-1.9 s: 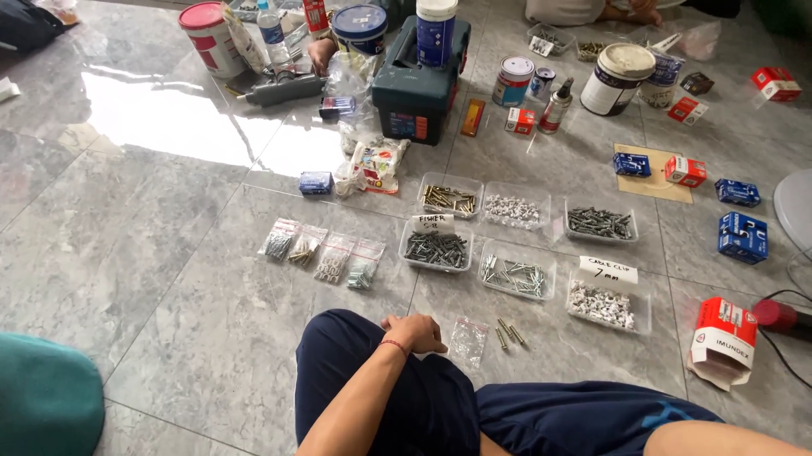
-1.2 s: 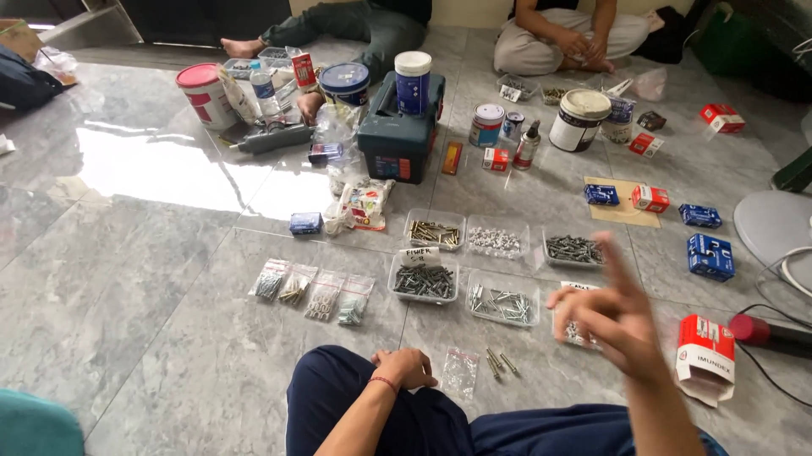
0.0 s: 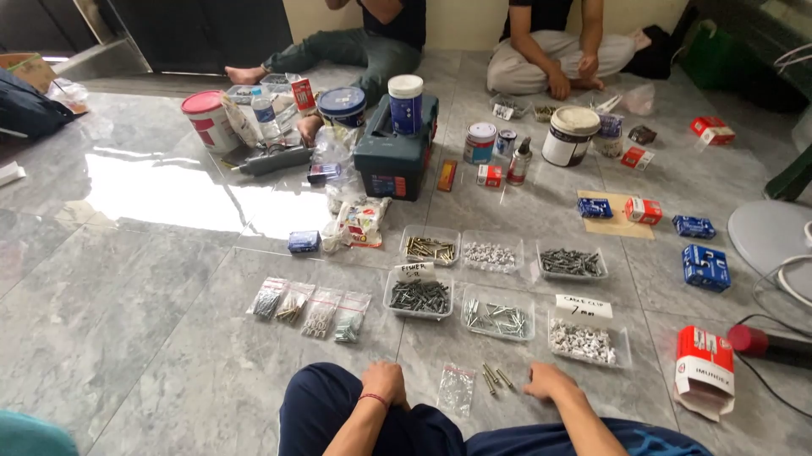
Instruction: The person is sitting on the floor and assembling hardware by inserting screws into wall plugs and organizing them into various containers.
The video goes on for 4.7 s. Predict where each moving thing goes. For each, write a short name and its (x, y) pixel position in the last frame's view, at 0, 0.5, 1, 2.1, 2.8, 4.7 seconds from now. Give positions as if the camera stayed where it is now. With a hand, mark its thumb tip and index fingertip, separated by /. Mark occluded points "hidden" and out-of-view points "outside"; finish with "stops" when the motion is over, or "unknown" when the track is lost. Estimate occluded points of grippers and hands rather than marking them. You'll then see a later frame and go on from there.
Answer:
left hand: (403, 409)/(394, 384) (401, 412)/(390, 385) (395, 377)/(392, 384) (408, 408)/(397, 384) (408, 413)/(396, 390) outside
right hand: (528, 391)/(532, 381) (529, 397)/(536, 392) (532, 403)/(536, 396) (501, 381)/(501, 359) (486, 382)/(494, 358) (497, 382)/(498, 356)

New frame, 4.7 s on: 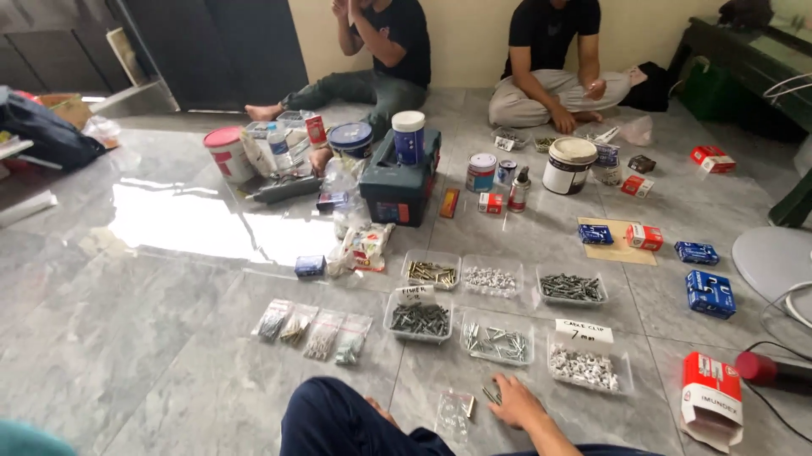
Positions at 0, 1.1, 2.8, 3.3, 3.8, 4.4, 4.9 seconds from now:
left hand: outside (411, 446)/(406, 439) unknown
right hand: (491, 403)/(491, 377) (597, 404)/(606, 400) (437, 274)/(440, 275) (431, 280)/(433, 278) (431, 277)/(431, 269) (435, 245)/(427, 251) (432, 263)/(432, 263)

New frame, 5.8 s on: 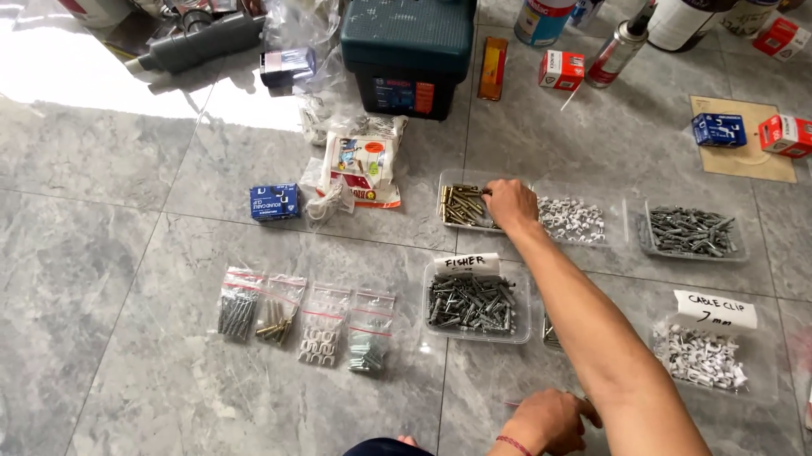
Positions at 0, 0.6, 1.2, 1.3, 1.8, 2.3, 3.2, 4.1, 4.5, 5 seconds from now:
left hand: (575, 447)/(591, 429) (580, 434)/(574, 428) (579, 444)/(602, 439) (578, 440)/(604, 441) (576, 436)/(595, 431) (580, 431)/(603, 439) (583, 430)/(599, 438) (585, 434)/(604, 439) (579, 434)/(603, 440) (578, 435)/(600, 428)
right hand: (487, 194)/(486, 193) (485, 192)/(485, 193) (501, 205)/(500, 202) (502, 215)/(498, 212) (506, 222)/(504, 216) (500, 214)/(500, 212) (510, 216)/(513, 222) (514, 216)/(509, 215) (508, 217)/(506, 213) (512, 203)/(512, 215)

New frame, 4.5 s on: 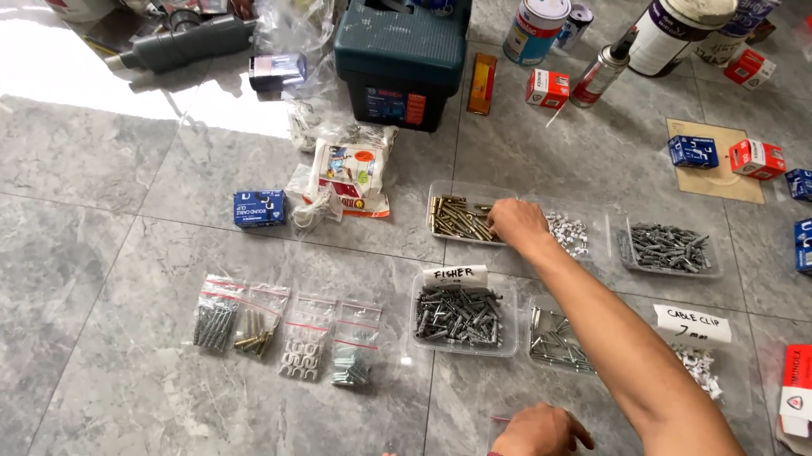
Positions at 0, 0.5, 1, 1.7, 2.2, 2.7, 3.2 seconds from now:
brass anchor bolt: hidden hidden hidden (532, 448) (532, 448) outside outside
small metal nuts: hidden hidden (598, 349) (580, 406) (579, 417) hidden hidden
left hand: (564, 443)/(588, 449) (564, 445)/(584, 438) (548, 437)/(560, 427) outside outside outside outside
right hand: (495, 229)/(493, 225) (500, 215)/(499, 226) (585, 366)/(583, 356) (578, 402)/(577, 395) (576, 413)/(576, 407) (592, 429)/(573, 412) outside

